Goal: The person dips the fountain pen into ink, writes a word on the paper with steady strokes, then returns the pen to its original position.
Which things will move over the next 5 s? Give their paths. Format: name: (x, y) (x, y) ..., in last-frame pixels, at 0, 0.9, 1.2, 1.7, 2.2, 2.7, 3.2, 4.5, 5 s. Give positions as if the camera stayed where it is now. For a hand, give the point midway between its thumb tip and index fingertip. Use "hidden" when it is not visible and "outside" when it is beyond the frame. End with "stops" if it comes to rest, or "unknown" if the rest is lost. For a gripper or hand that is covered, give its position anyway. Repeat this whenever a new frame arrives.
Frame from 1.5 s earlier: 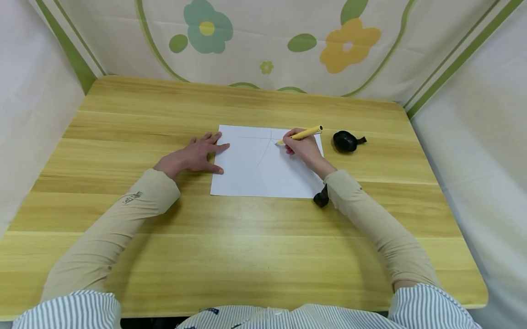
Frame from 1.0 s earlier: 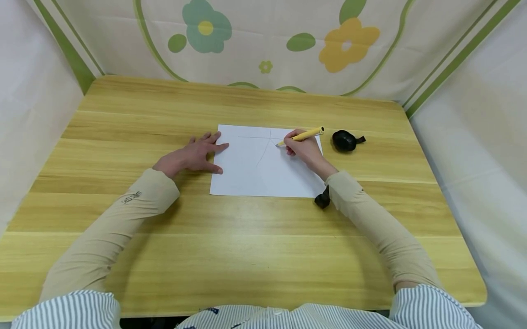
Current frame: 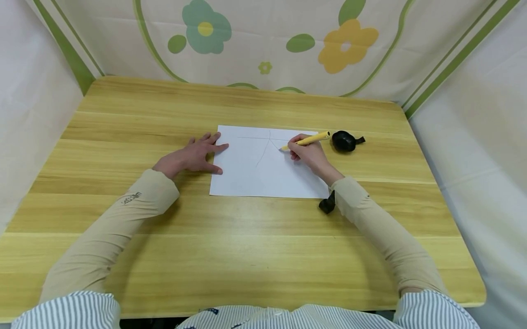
yellow fountain pen: (305, 142) (308, 144) (310, 146) (311, 147) (312, 148) (313, 149) (313, 150) stops
right hand: (289, 144) (291, 147) (292, 148) (294, 150) (294, 150) (295, 151) (296, 151) stops

